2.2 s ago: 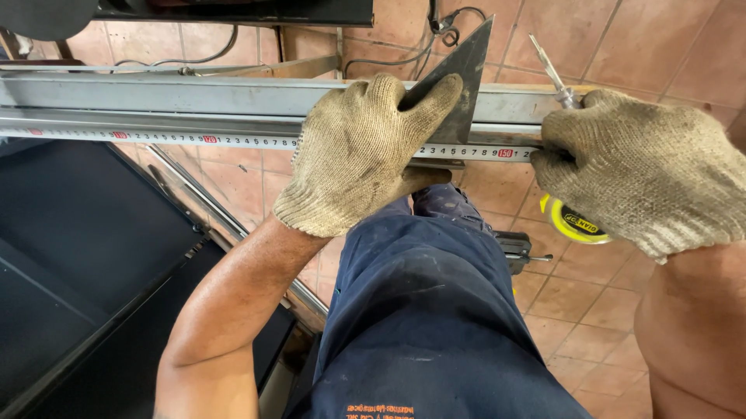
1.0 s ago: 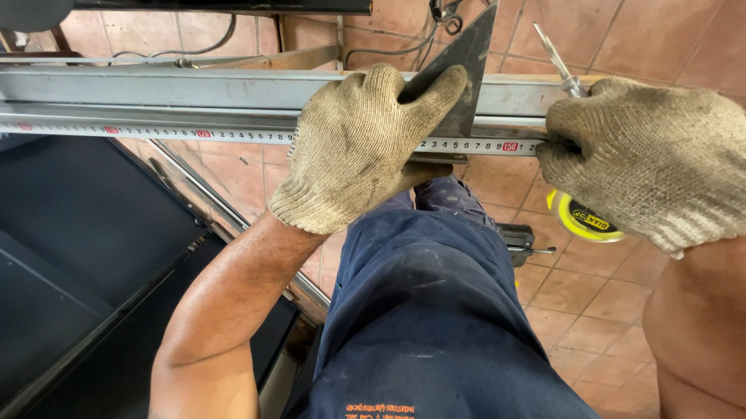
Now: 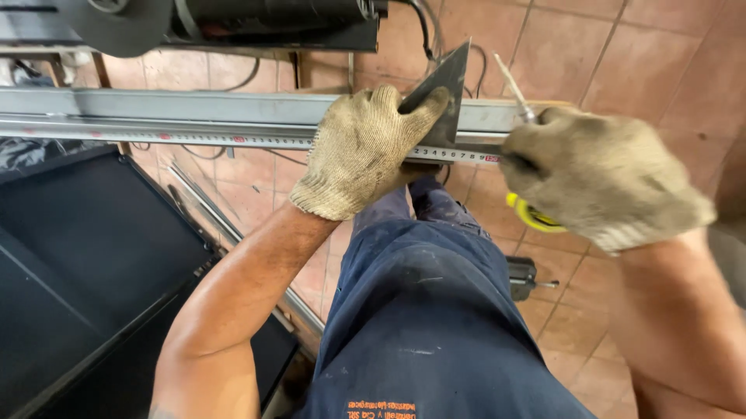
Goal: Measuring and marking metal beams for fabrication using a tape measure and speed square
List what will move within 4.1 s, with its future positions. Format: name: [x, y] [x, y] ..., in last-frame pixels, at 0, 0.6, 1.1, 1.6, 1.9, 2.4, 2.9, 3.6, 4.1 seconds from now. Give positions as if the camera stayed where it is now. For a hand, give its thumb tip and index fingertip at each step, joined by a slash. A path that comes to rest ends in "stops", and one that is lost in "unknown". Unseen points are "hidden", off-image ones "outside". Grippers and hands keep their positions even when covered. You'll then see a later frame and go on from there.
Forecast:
dark metal speed square: [443, 111] [438, 109] [439, 111] [439, 112] [436, 111] [433, 117] [434, 125] [334, 235] outside
yellow tape measure: [541, 212] [514, 209] [545, 216] [618, 240] [670, 254] [617, 268] [616, 270] [489, 297] [292, 274]
clear screwdriver with red cap: [522, 107] [495, 109] [525, 120] [600, 134] [657, 146] [645, 167] [641, 171] hidden hidden
left hand: [430, 169]/[442, 91] [424, 165]/[431, 108] [430, 174]/[431, 116] [434, 168]/[439, 94] [436, 181]/[439, 96] [426, 178]/[436, 90] [415, 157]/[441, 114] [289, 240]/[307, 202] [44, 160]/[22, 151]
right hand: [513, 161]/[535, 169] [471, 173]/[485, 158] [497, 185]/[499, 164] [586, 192]/[574, 197] [628, 205]/[627, 210] [615, 221]/[599, 216] [610, 224]/[600, 218] [485, 250]/[485, 255] [275, 233]/[280, 229]

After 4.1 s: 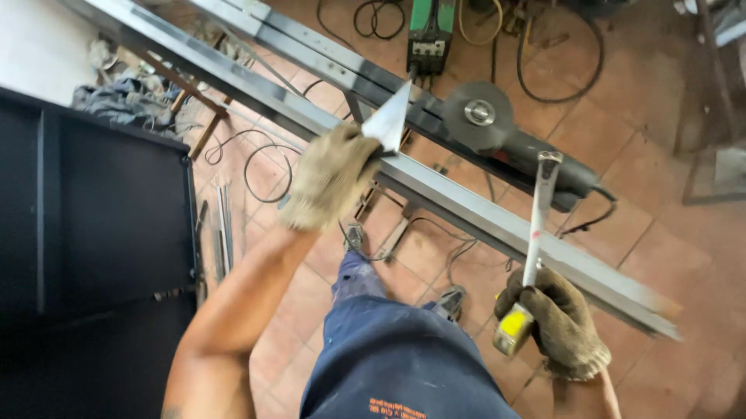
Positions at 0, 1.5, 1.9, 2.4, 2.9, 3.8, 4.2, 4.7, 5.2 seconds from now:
dark metal speed square: [387, 126] [389, 84] stops
yellow tape measure: [513, 329] [302, 183] [202, 94] [175, 77] [243, 111] [242, 153] [180, 104] [183, 93] [163, 80]
clear screwdriver with red cap: hidden hidden [213, 28] [185, 12] [262, 49] [254, 92] [193, 40] [197, 27] [176, 17]
left hand: [380, 164]/[373, 152] [115, 41]/[132, 49] outside outside outside/[76, 16] [137, 61]/[162, 66] outside/[78, 8] outside outside
right hand: [522, 292]/[514, 291] [295, 156]/[301, 156] [196, 65]/[207, 69] [168, 47]/[183, 56] [243, 87]/[249, 85] [235, 124]/[246, 132] [175, 77]/[191, 81] [185, 67]/[191, 66] [161, 54]/[174, 60]

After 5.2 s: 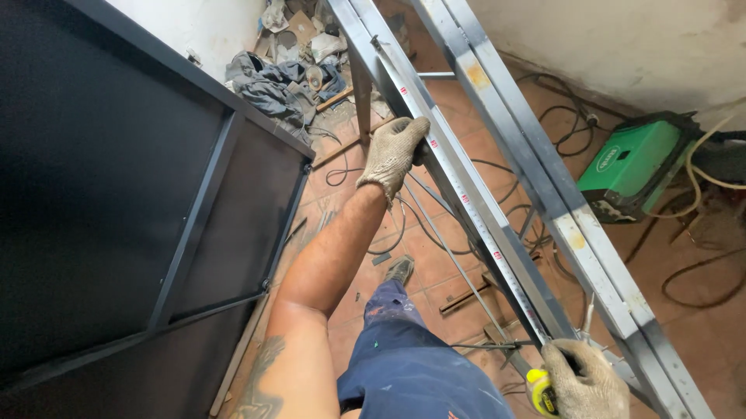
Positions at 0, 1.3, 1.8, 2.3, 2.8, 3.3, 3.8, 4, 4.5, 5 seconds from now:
yellow tape measure: [542, 392] outside outside outside outside outside outside outside outside outside
clear screwdriver with red cap: [586, 326] outside outside outside outside outside outside outside outside outside
left hand: [425, 122]/[419, 145] outside outside outside outside outside outside outside outside outside
right hand: [548, 353]/[547, 352] outside outside outside outside outside outside outside outside outside

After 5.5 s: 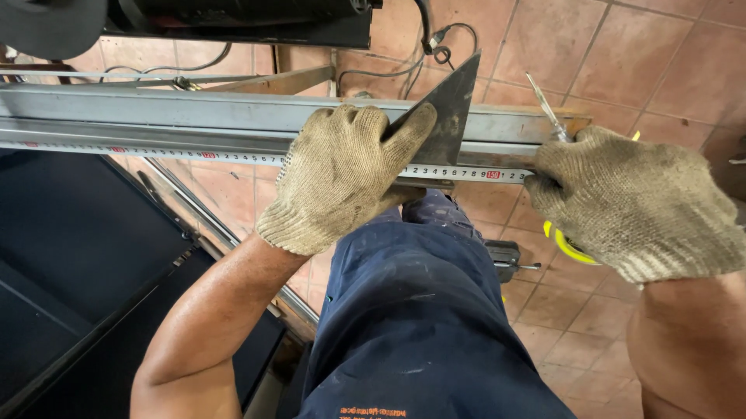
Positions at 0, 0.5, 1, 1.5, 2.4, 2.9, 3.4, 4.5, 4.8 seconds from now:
dark metal speed square: [443, 123] [446, 122] [447, 120] [449, 119] [449, 117] [452, 112] [453, 111] [448, 117] [449, 117]
yellow tape measure: [578, 243] [586, 244] [586, 243] [587, 244] [584, 243] [586, 241] [587, 242] [614, 232] [616, 234]
clear screwdriver with red cap: [559, 132] [562, 129] [561, 129] [563, 129] [563, 128] [564, 124] [560, 123] [547, 123] [548, 123]
left hand: [412, 197]/[429, 108] [416, 195]/[431, 108] [417, 196]/[431, 107] [419, 197]/[432, 107] [420, 195]/[447, 115] [421, 193]/[446, 112] [422, 190]/[448, 112] [418, 172]/[458, 133] [409, 154]/[459, 132]
right hand: [586, 179]/[561, 186] [568, 183]/[558, 186] [585, 187]/[552, 183] [594, 194]/[565, 186] [585, 193]/[546, 186] [594, 205]/[560, 182] [610, 216]/[617, 203] [541, 171]/[564, 187] [543, 172]/[563, 185]

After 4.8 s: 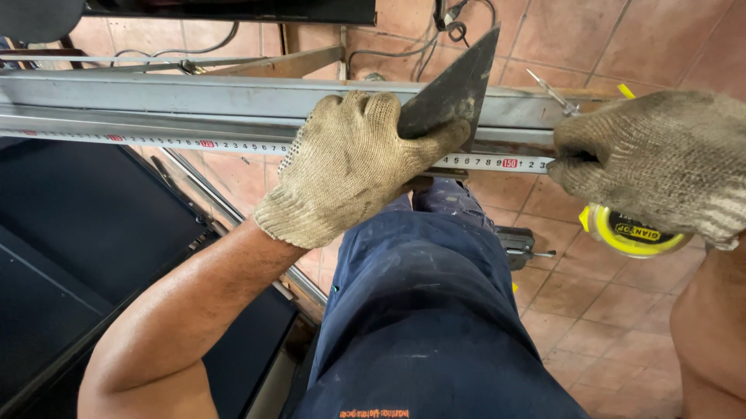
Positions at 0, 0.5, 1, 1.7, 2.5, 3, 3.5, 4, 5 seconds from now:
dark metal speed square: [456, 102] [447, 110] [442, 109] [445, 104] [450, 110] [446, 104] [448, 97] [449, 105] [445, 105]
yellow tape measure: [638, 229] [539, 227] [496, 199] [464, 211] [453, 207] [442, 207] [443, 199] [438, 206] [437, 205]
clear screwdriver with red cap: [568, 107] [516, 125] [503, 130] [504, 179] [518, 234] [512, 258] [502, 250] [507, 225] [523, 238]
left hand: [413, 142]/[467, 119] [382, 128]/[463, 104] [412, 165]/[434, 102] [422, 174]/[426, 138] [384, 131]/[467, 105] [391, 155]/[447, 122] [387, 133]/[473, 97] [388, 132]/[475, 98] [402, 149]/[441, 121]
right hand: [559, 161]/[581, 175] [528, 183]/[532, 187] [480, 187]/[496, 182] [454, 229]/[462, 193] [503, 202]/[517, 214] [468, 267]/[487, 228] [481, 242]/[494, 230] [474, 216]/[493, 203] [490, 253]/[511, 215]

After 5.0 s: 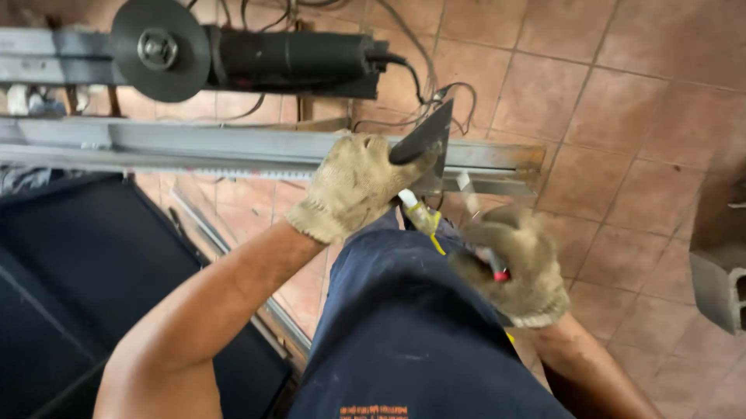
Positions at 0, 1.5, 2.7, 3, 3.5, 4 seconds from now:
dark metal speed square: [425, 147] [427, 145] [66, 232] [3, 225] [37, 61] [35, 58]
yellow tape measure: [422, 218] [417, 217] [215, 266] [123, 260] [41, 160] [52, 145]
clear screwdriver with red cap: [484, 239] [491, 236] [222, 240] [118, 227] [17, 115] [36, 103]
left hand: [397, 177]/[423, 157] [394, 171]/[405, 166] [55, 253]/[65, 251] [18, 264]/outside [54, 111]/[30, 83] [24, 83]/[12, 75]
right hand: [461, 252]/[474, 222] [455, 250]/[452, 234] [208, 276]/[204, 242] [113, 260]/[115, 240] [19, 151]/[18, 136] [42, 139]/[43, 130]

